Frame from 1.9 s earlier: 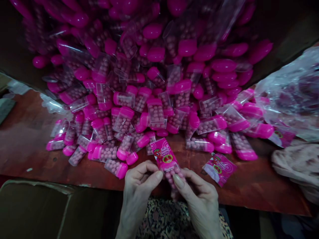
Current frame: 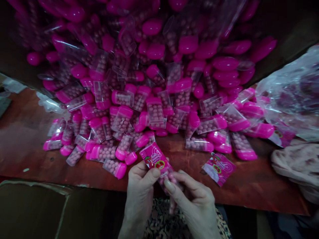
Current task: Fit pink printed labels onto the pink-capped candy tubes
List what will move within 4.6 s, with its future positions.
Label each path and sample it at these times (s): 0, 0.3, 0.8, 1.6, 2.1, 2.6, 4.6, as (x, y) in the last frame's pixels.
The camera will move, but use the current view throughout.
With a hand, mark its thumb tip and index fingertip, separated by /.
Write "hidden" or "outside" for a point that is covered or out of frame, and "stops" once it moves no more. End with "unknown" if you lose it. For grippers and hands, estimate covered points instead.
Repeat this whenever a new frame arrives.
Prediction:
pink printed label sleeve: (155, 161) (160, 164) (164, 167) (165, 170) (160, 171) (163, 171) hidden
crumpled beige cloth: (298, 166) (298, 166) (298, 166) (298, 166) (298, 166) (298, 166) outside
left hand: (162, 167)/(163, 167) (165, 171)/(168, 168) (168, 170)/(168, 170) (171, 176)/(170, 170) (166, 175)/(165, 170) (167, 176)/(167, 177) (209, 192)/(203, 179)
right hand: (166, 182)/(166, 179) (168, 185)/(169, 175) (170, 186)/(175, 168) (173, 189)/(177, 177) (173, 190)/(174, 184) (175, 183)/(177, 190) (310, 184)/outside

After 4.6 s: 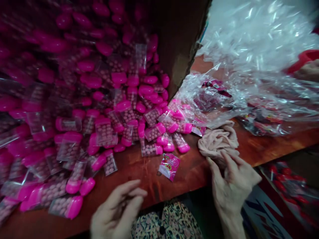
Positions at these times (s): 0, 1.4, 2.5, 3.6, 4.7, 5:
pink printed label sleeve: (169, 166) (169, 164) (167, 171) (154, 172) (145, 182) (137, 182)
left hand: (150, 191)/(147, 182) (158, 175)/(163, 172) (164, 173)/(160, 170) (153, 169)/(155, 176) (138, 170)/(138, 174) (130, 171)/(130, 177)
right hand: (210, 159)/(215, 151) (175, 165)/(173, 166) (169, 174)/(167, 179) (158, 178)/(156, 177) (148, 182)/(148, 170) (141, 181)/(139, 183)

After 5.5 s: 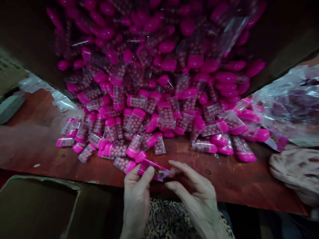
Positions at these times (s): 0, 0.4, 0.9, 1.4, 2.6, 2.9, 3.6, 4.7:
pink printed label sleeve: (154, 171) (145, 170) (121, 181) (115, 170) (161, 161) (168, 160) (173, 155) (177, 155)
pink-capped candy tube: (125, 165) (125, 165) (125, 165) (134, 168) (192, 175) (183, 180) (181, 177) (183, 175)
left hand: (157, 166)/(156, 164) (145, 166)/(144, 165) (118, 180)/(118, 177) (113, 163)/(113, 162) (160, 156)/(156, 155) (167, 154)/(164, 154) (181, 161)/(173, 151) (187, 167)/(182, 157)
right hand: (167, 178)/(169, 164) (154, 173)/(156, 170) (140, 180)/(138, 179) (138, 179)/(135, 171) (189, 179)/(191, 163) (182, 187)/(184, 168) (183, 183)/(179, 164) (184, 182)/(182, 168)

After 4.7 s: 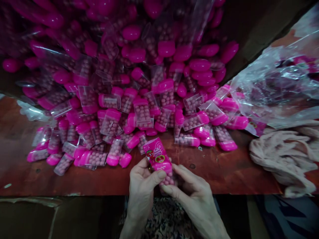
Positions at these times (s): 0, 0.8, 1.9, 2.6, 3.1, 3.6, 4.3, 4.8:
pink printed label sleeve: (157, 155) (161, 156) (151, 155) (151, 158) (155, 158) (156, 159) (152, 158) (156, 161)
pink-capped candy tube: (165, 175) (167, 176) (159, 175) (158, 175) (160, 175) (160, 174) (158, 177) (161, 175)
left hand: (166, 168)/(162, 156) (170, 171)/(170, 169) (160, 168)/(163, 165) (159, 169)/(166, 167) (160, 171)/(171, 168) (160, 169)/(169, 165) (148, 162)/(163, 160) (153, 170)/(167, 166)
right hand: (164, 183)/(162, 169) (166, 180)/(166, 168) (162, 186)/(154, 187) (162, 185)/(156, 185) (163, 185)/(157, 184) (163, 183)/(158, 183) (161, 181)/(155, 190) (162, 183)/(158, 185)

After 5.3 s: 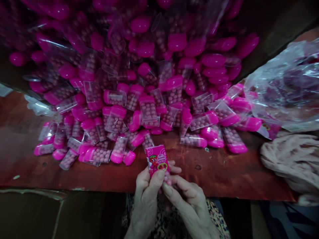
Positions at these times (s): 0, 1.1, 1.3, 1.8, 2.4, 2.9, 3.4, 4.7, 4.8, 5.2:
pink printed label sleeve: (158, 161) (161, 168) (157, 166) (165, 168) (160, 167) (175, 179) (184, 173) (176, 168) (176, 168) (182, 166)
pink-capped candy tube: (161, 173) (165, 177) (161, 177) (167, 174) (161, 171) (175, 183) (183, 176) (175, 170) (175, 170) (180, 168)
left hand: (162, 166)/(171, 166) (162, 175)/(176, 173) (152, 165)/(171, 169) (164, 171)/(176, 170) (155, 165)/(171, 174) (179, 190)/(182, 192) (172, 185)/(173, 174) (169, 176)/(165, 166) (169, 176)/(164, 166) (171, 178)/(169, 177)
right hand: (164, 184)/(157, 185) (166, 186)/(163, 192) (162, 190)/(163, 180) (173, 182)/(171, 173) (176, 185)/(174, 185) (175, 167)/(175, 156) (186, 159)/(187, 151) (179, 162)/(182, 154) (180, 162)/(183, 155) (186, 164)/(193, 154)

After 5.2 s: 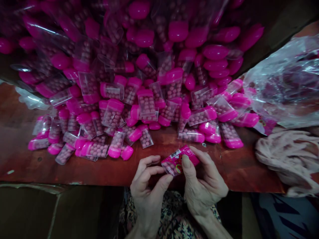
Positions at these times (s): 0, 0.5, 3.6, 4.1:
crumpled beige cloth: (289, 157) (289, 157) (313, 151) (299, 147)
left hand: (168, 172)/(166, 170) (161, 167)/(162, 174) unknown
right hand: (183, 158)/(191, 148) (180, 160)/(189, 150) (295, 142)/(278, 140) (254, 125)/(257, 122)

